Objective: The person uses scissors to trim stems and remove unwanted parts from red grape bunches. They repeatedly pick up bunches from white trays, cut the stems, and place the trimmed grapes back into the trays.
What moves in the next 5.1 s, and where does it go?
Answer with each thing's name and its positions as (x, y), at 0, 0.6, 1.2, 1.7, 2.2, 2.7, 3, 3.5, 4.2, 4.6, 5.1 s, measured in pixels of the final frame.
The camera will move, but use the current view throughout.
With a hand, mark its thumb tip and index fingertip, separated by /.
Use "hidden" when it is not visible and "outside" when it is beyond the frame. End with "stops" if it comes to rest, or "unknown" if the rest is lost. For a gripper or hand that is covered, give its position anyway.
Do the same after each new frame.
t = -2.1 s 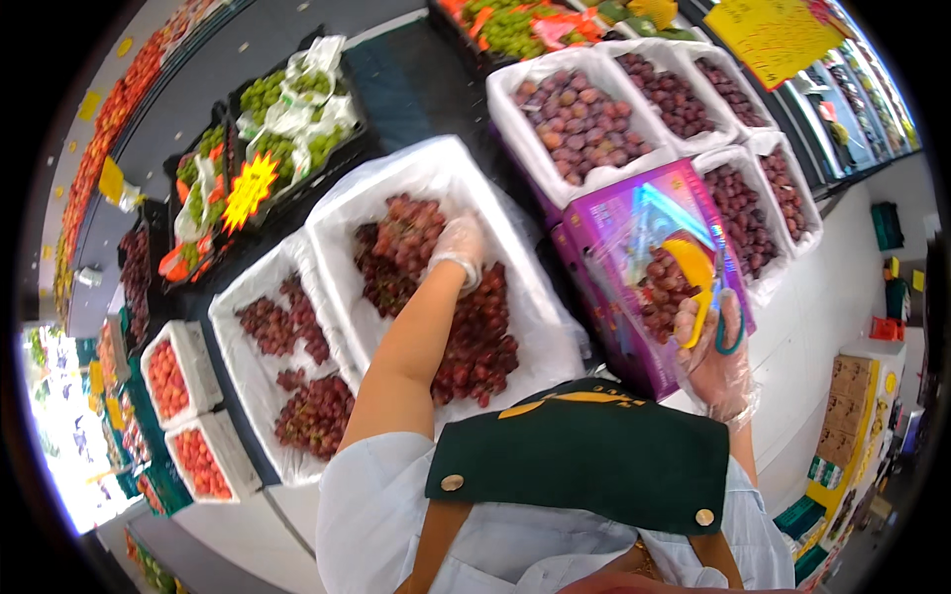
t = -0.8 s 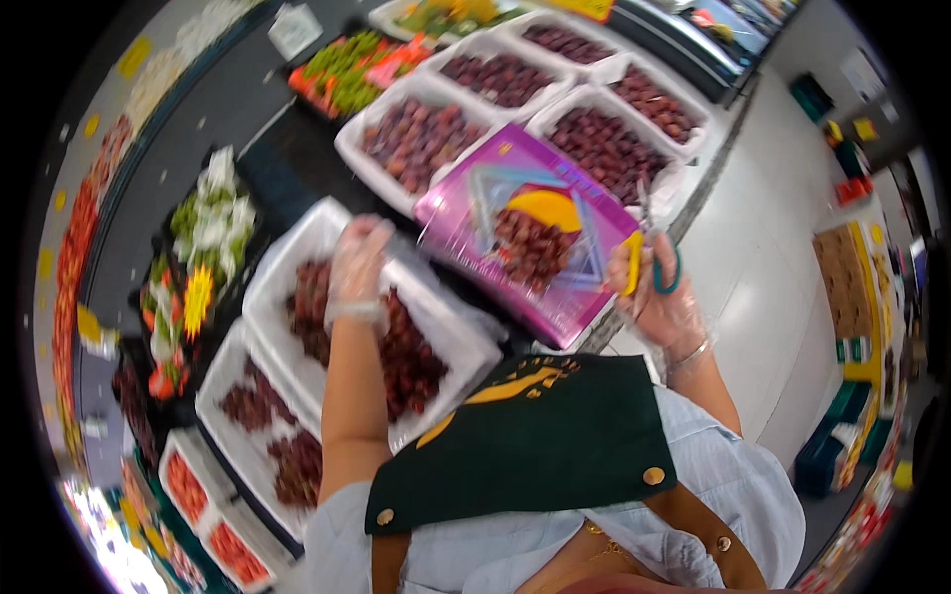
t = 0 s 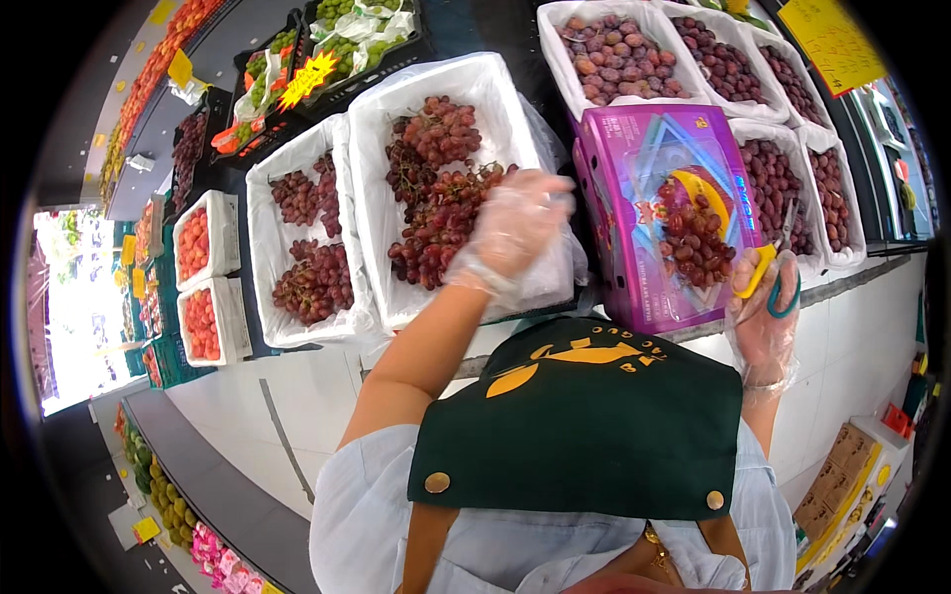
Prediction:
yellow and teal scissors: (777, 260) (772, 264) (775, 307) (777, 304) (778, 285) (785, 316) (781, 295) (771, 302) (772, 309) (768, 290) (756, 268)
red grape bunch: (475, 190) (475, 190) (475, 190) (475, 190) (475, 190) (475, 190) (475, 190) (494, 192) (458, 147) (428, 117) (402, 54)
left hand: (562, 206)/(562, 190) (482, 179)/(473, 174) (503, 166)/(485, 168) (499, 159)/(484, 162) (642, 178)/(643, 160) (452, 139)/(449, 137) (475, 177)/(467, 172) (480, 168)/(473, 162) (437, 115)/(438, 111) (392, 63)/(440, 54) (372, 16)/outside
right hand: (795, 259)/(755, 253) (790, 258)/(749, 252) (792, 303)/(754, 291) (797, 307)/(761, 295) (796, 285)/(751, 274) (797, 314)/(763, 298) (795, 296)/(754, 282) (788, 301)/(747, 291) (788, 308)/(747, 299) (781, 287)/(740, 280) (769, 267)/(723, 261)

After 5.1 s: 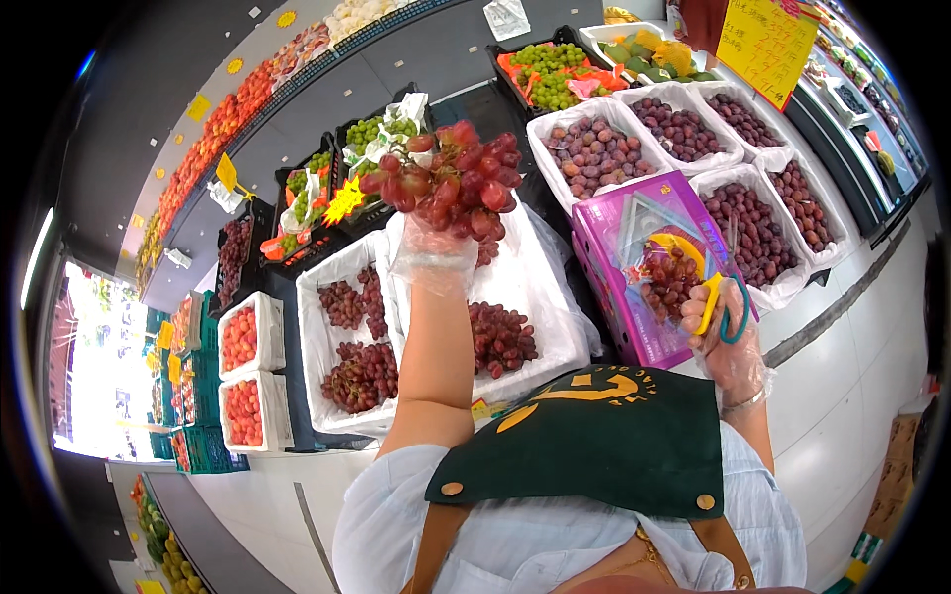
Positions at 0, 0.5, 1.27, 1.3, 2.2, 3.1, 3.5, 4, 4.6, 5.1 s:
yellow and teal scissors: (725, 285) (662, 283) (662, 294) (662, 296) (685, 286) (699, 291) (707, 292) (689, 289) (675, 276) (677, 299)
red grape bunch: (450, 178) (610, 187) (674, 225) (682, 228) (713, 228) (674, 208) (650, 197) (718, 210) (712, 217) (705, 234)
left hand: (413, 150)/(454, 135) (491, 160)/(561, 146) (573, 186)/(601, 179) (578, 187)/(610, 185) (593, 181)/(637, 186) (556, 177)/(590, 159) (545, 164)/(568, 148) (584, 168)/(620, 153) (604, 172)/(625, 163) (626, 205)/(634, 192)
right hand: (734, 279)/(698, 291) (671, 291)/(637, 315) (658, 306)/(647, 336) (658, 307)/(647, 336) (668, 316)/(697, 316) (691, 323)/(723, 318) (705, 316)/(726, 316) (687, 318)/(714, 315) (674, 306)/(700, 302) (673, 323)/(693, 327)

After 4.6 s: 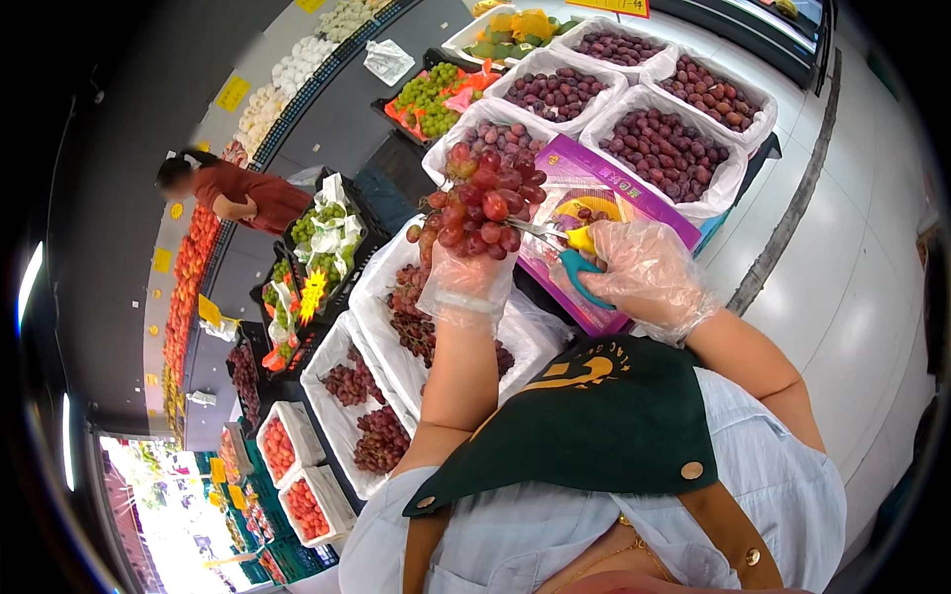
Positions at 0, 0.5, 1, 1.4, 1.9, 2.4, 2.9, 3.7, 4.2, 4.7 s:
yellow and teal scissors: (565, 245) (590, 261) (599, 269) (589, 259) (574, 253) (571, 263) (573, 280) (612, 233) (621, 228) (603, 186)
red grape bunch: (480, 202) (504, 216) (511, 221) (485, 223) (475, 230) (482, 228) (482, 250) (512, 234) (520, 243) (507, 252)
left hand: (452, 191)/(475, 169) (496, 204)/(503, 186) (474, 209)/(508, 184) (455, 227)/(470, 202) (443, 243)/(456, 207) (452, 235)/(466, 207) (460, 245)/(473, 215) (449, 247)/(496, 197) (464, 260)/(489, 221) (462, 263)/(470, 229)
right hand: (574, 275)/(608, 255) (595, 287)/(624, 279) (596, 293)/(630, 288) (601, 286)/(620, 262) (592, 274)/(610, 251) (576, 293)/(601, 269) (575, 314)/(605, 293) (624, 262)/(641, 242) (644, 248)/(650, 224) (632, 186)/(621, 163)

